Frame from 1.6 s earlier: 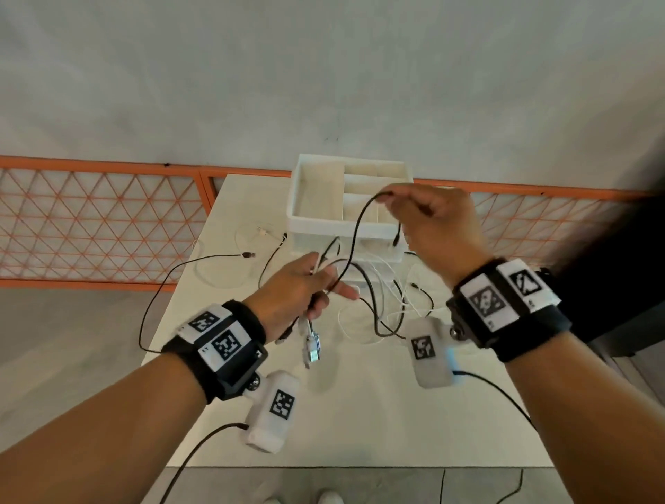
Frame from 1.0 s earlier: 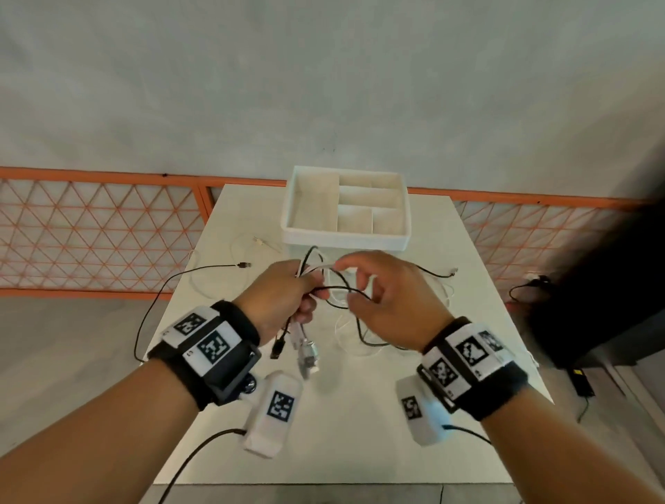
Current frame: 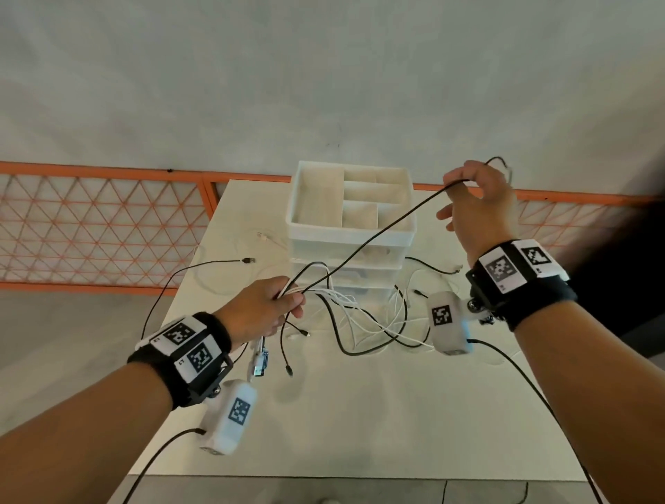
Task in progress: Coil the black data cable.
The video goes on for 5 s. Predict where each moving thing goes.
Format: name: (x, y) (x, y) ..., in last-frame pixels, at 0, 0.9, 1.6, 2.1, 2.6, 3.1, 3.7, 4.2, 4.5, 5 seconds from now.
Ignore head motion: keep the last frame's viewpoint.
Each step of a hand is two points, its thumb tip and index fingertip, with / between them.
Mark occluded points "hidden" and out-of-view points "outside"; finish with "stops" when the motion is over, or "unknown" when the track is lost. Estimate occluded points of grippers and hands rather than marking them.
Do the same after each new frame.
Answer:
bundle of black and white cables: (332, 299) (314, 286) (323, 286) (315, 311) (300, 302) (298, 305) (315, 299) (352, 293) (338, 286) (345, 311)
black data cable: (173, 276) (173, 276) (173, 276) (173, 276) (173, 276) (237, 393) (319, 349) (383, 227) (365, 266) (401, 266)
left hand: (297, 296)/(299, 307) (307, 277)/(312, 290) (307, 284)/(308, 300) (271, 332)/(279, 347) (254, 305)/(232, 320) (243, 307)/(222, 322) (260, 288)/(262, 298) (326, 285)/(316, 295) (298, 263)/(298, 271) (303, 305)/(293, 314)
right hand: (451, 180)/(442, 177) (323, 284)/(323, 272) (349, 267)/(345, 250) (341, 305)/(342, 299) (278, 364)/(263, 329) (302, 377)/(307, 374) (420, 292)/(412, 298) (429, 167)/(412, 178) (404, 190)/(401, 221) (466, 190)/(458, 201)

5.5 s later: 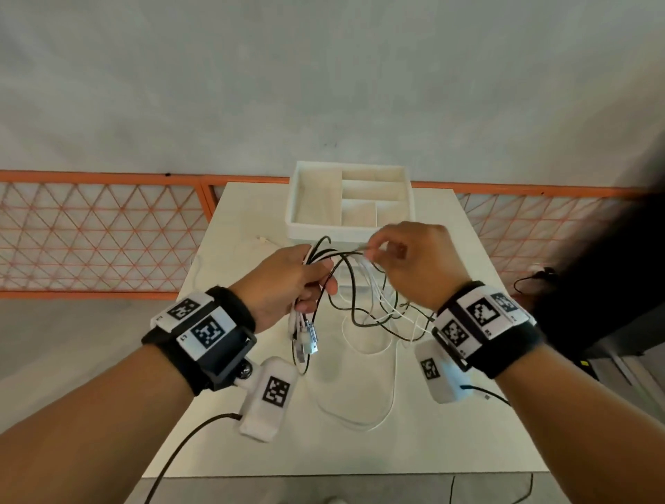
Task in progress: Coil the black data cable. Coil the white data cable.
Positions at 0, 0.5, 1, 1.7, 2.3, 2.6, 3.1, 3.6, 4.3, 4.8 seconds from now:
bundle of black and white cables: (351, 279) (338, 298) (329, 297) (333, 284) (337, 313) (343, 297) (332, 309) (331, 308) (328, 282) (310, 289)
black data cable: (348, 255) (376, 224) hidden hidden hidden hidden hidden hidden hidden hidden
white data cable: (372, 427) (372, 427) (372, 427) (372, 427) (362, 387) (333, 264) (357, 246) (352, 250) hidden hidden
left hand: (331, 263)/(327, 270) (300, 286)/(300, 295) (311, 290)/(308, 297) (311, 287)/(323, 306) (277, 301)/(275, 315) (318, 285)/(314, 300) (280, 293)/(268, 309) (277, 296)/(274, 312) (295, 301)/(310, 310) (311, 288)/(321, 296)
right hand: (368, 247)/(368, 251) (450, 164)/(452, 173) (379, 284)/(373, 258) (337, 280)/(339, 279) (345, 391)/(356, 393) (350, 250)/(362, 273) (429, 219)/(435, 235) (424, 247)/(426, 226) (352, 278)/(357, 279) (324, 291)/(331, 291)

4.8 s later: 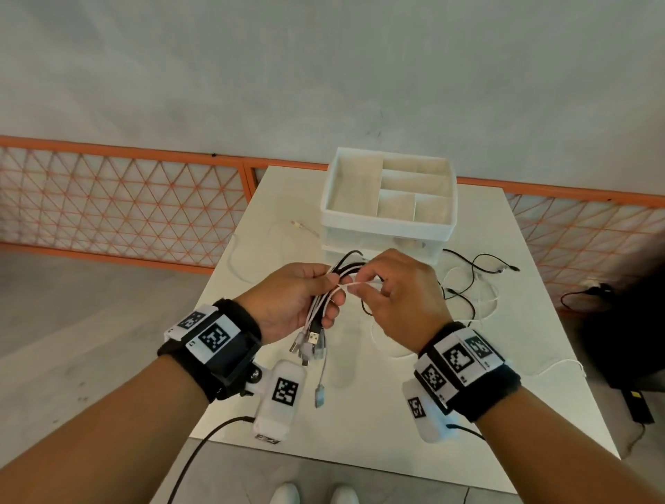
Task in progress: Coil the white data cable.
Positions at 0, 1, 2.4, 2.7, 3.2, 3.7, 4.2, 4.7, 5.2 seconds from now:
bundle of black and white cables: (338, 279) (305, 272) (339, 258) (348, 272) (368, 282) (379, 268) (354, 265) (322, 265) (323, 263)
white data cable: (237, 272) (237, 272) (189, 308) (337, 335) (368, 356) (367, 328) (317, 314) (267, 301) (244, 293)
left hand: (339, 277)/(349, 286) (284, 277)/(286, 280) (332, 330)/(341, 335) (306, 286)/(312, 294) (323, 284)/(326, 300) (334, 261)/(356, 284) (325, 246)/(328, 266) (299, 242)/(314, 257) (301, 233)/(319, 251)
right hand: (352, 281)/(359, 283) (314, 275)/(321, 286) (323, 249)/(324, 264) (347, 259)/(342, 279) (379, 272)/(365, 296) (385, 268)/(383, 285) (356, 259)/(352, 259) (314, 264)/(315, 264) (307, 264)/(326, 265)

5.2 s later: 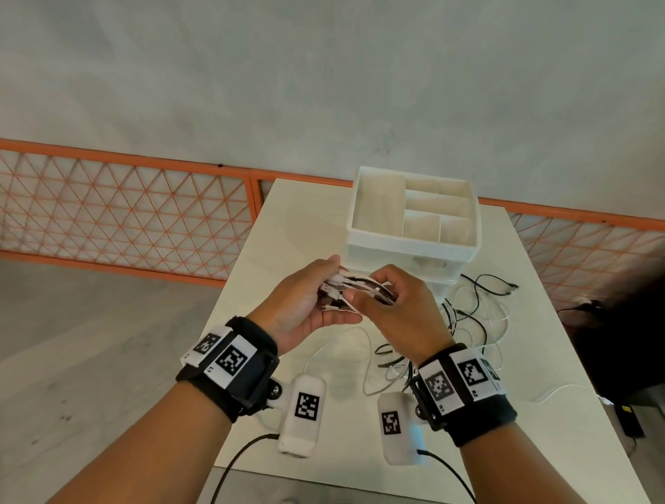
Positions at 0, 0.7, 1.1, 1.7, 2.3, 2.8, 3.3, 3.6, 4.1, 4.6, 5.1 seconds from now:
bundle of black and white cables: (362, 289) (362, 293) (357, 277) (349, 259) (417, 230) (417, 215) (401, 239) (379, 263) (372, 259) (360, 257) (352, 250)
left hand: (341, 258)/(357, 276) (359, 271)/(357, 282) (338, 250)/(332, 257) (304, 243)/(295, 245) (425, 197)/(397, 240) (392, 188)/(378, 222) (351, 184)/(342, 218) (327, 185)/(324, 216) (334, 179)/(333, 211) (310, 166)/(316, 200) (295, 154)/(307, 186)
right hand: (346, 289)/(363, 290) (338, 301)/(341, 278) (357, 288)/(353, 260) (394, 285)/(393, 263) (406, 237)/(410, 228) (452, 237)/(457, 235) (485, 264)/(483, 276) (504, 242)/(522, 274) (528, 265)/(513, 287) (473, 347)/(484, 354) (494, 328)/(492, 341)

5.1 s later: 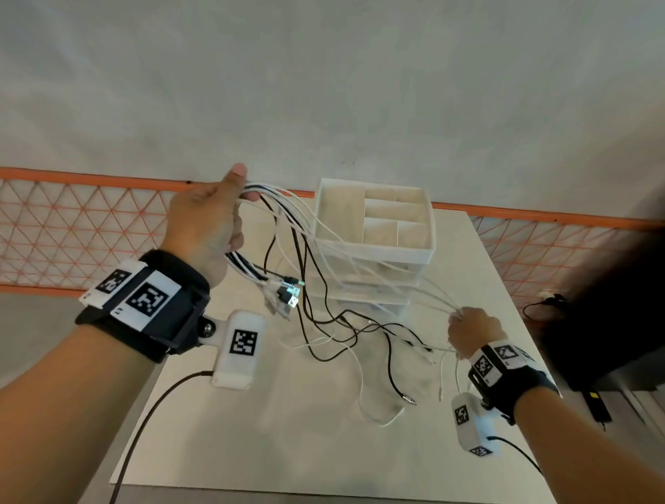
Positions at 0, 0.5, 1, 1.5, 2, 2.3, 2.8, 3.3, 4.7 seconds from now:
bundle of black and white cables: (312, 255) (312, 256) (332, 217) (344, 204) (342, 232) (333, 223) (338, 261) (367, 233) (365, 239)
left hand: (244, 165)/(257, 195) (280, 176)/(291, 209) (314, 193)/(310, 219) (282, 153)/(288, 181) (301, 171)/(287, 204) (309, 187)/(288, 233) (271, 274)/(273, 331) (367, 231)/(353, 254) (365, 202)/(352, 232)
right hand: (454, 321)/(453, 333) (422, 332)/(427, 292) (340, 225)/(346, 225) (406, 249)/(410, 260) (377, 320)/(391, 247) (341, 233)/(344, 235) (382, 247)/(416, 254) (377, 260)/(393, 252) (350, 268)/(364, 210)

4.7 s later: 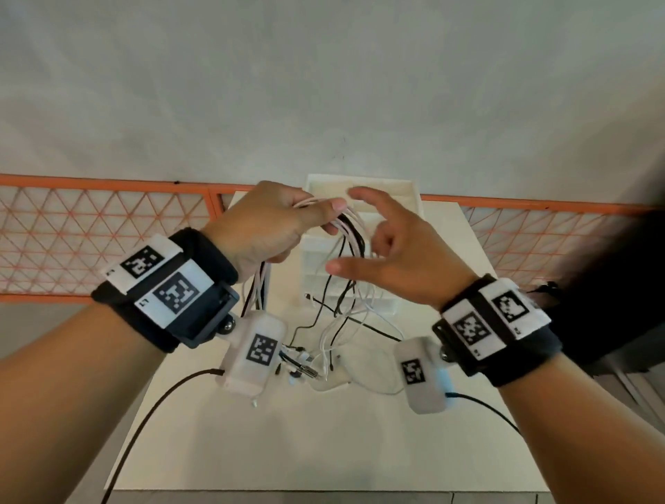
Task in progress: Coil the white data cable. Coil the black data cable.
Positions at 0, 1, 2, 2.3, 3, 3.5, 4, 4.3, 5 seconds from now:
bundle of black and white cables: (348, 234) (365, 287) (407, 317) (394, 305) (353, 347) (323, 292) (318, 290) (330, 302) (341, 309)
left hand: (346, 196)/(335, 227) (345, 236)/(339, 288) (391, 305)/(361, 326) (397, 291)/(375, 313) (289, 316)/(281, 328) (304, 318)/(307, 324) (287, 259)/(313, 282) (293, 250)/(317, 286) (323, 273)/(334, 301)
right hand: (334, 264)/(348, 205) (449, 305)/(455, 308) (429, 319)/(417, 306) (381, 327)/(378, 313) (397, 384)/(378, 354) (334, 299)/(319, 274) (334, 288)/(325, 275) (317, 308)/(310, 287) (317, 302)/(311, 296)

